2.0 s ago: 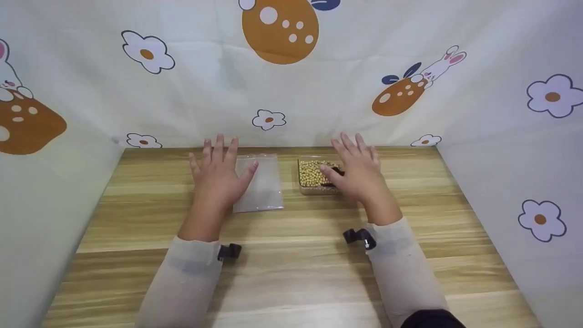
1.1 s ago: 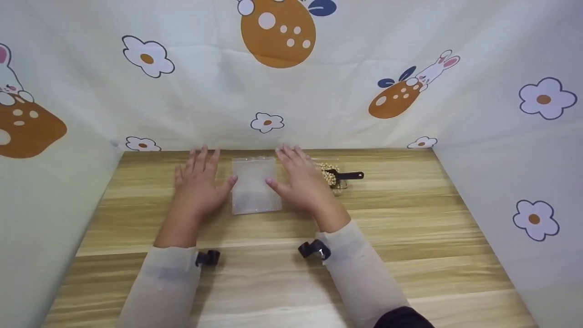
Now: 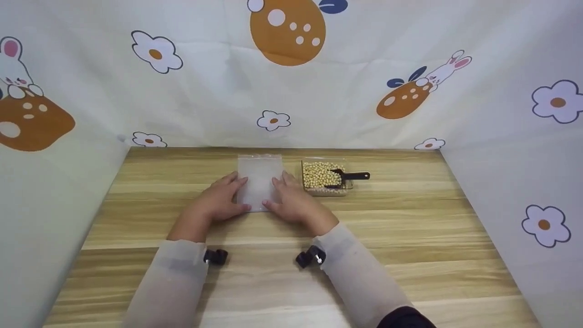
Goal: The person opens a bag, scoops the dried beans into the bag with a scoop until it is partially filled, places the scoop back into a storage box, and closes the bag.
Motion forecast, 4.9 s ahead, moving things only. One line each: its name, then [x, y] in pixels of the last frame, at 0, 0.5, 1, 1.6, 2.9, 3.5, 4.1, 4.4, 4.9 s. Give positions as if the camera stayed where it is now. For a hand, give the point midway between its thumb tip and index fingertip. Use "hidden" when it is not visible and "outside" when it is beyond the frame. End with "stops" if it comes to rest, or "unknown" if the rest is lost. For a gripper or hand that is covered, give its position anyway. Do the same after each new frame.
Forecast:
translucent plastic zip bag: [260, 182] [260, 182] [259, 183] [256, 181] [261, 177] [274, 174] [292, 184] [293, 189] [291, 193]
right hand: [264, 192] [267, 197] [267, 193] [266, 182] [282, 162] [291, 161] [302, 159] [302, 159] [298, 162]

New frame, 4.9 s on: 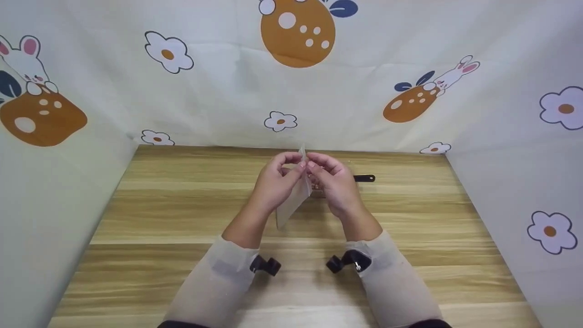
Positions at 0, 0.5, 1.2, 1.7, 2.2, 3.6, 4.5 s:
translucent plastic zip bag: [297, 193] [295, 193] [295, 193] [297, 191] [297, 187] [299, 170] [299, 169]
left hand: [301, 163] [300, 165] [304, 168] [301, 169] [299, 170] [288, 166] [288, 165]
right hand: [304, 163] [303, 164] [300, 168] [299, 170] [301, 170] [316, 162] [322, 161]

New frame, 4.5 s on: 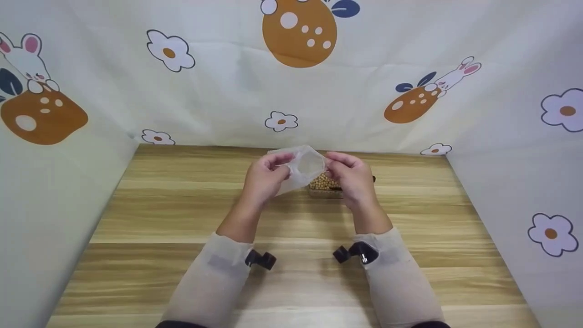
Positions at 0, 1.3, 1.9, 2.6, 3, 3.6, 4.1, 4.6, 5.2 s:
small black scoop: [336, 189] [336, 189] [336, 189] [336, 189] [336, 189] [336, 189] [336, 189] [336, 189] [348, 180]
left hand: [288, 165] [304, 174] [298, 167] [289, 163] stops
right hand: [322, 161] [319, 160] [319, 162] [320, 163] [318, 162] [331, 156] [359, 155] [358, 165] [348, 179]

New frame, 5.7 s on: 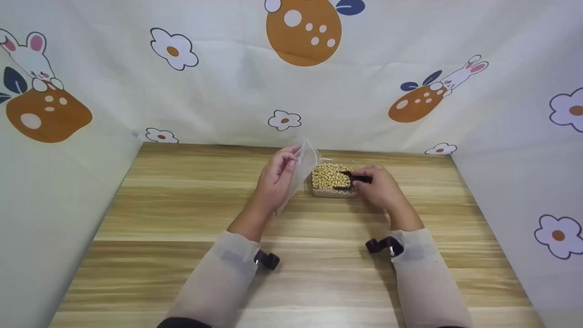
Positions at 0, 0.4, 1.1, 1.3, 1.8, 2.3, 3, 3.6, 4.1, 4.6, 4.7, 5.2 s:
small black scoop: [351, 179] [351, 179] [352, 179] [351, 178] [352, 176] [355, 175] [354, 167] [351, 159] [341, 148] [324, 146] stops
left hand: [292, 164] [292, 164] [292, 165] [292, 165] [292, 164] [291, 164] [290, 163] [287, 161] [285, 160] stops
right hand: [351, 181] [350, 181] [351, 180] [352, 181] [356, 179] [359, 177] [361, 170] [359, 163] [350, 151] [334, 147] stops

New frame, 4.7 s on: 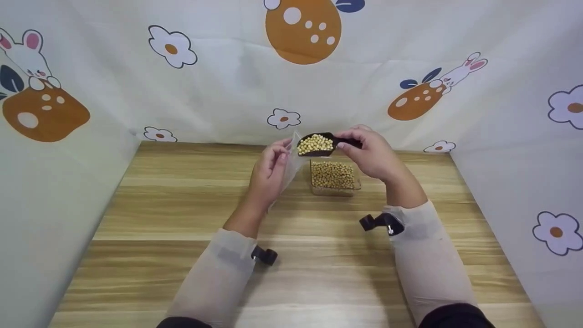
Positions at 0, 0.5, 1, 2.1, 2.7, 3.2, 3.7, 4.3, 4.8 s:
small black scoop: [324, 144] [321, 143] [320, 143] [327, 144] [351, 155] [355, 172] [352, 177] [350, 179] [347, 179]
right hand: [333, 144] [330, 142] [331, 141] [337, 145] [362, 158] [364, 173] [361, 177] [357, 182] [352, 182]

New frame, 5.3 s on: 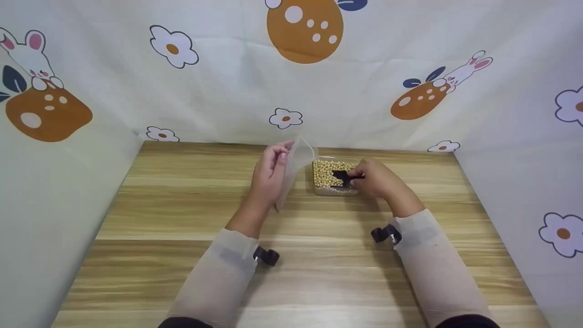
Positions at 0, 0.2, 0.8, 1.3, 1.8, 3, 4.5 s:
small black scoop: [345, 178] [344, 178] [345, 177] [348, 177] [351, 173] [350, 148] [321, 146]
right hand: [346, 181] [347, 181] [346, 180] [351, 178] [359, 176] [360, 153] [329, 145]

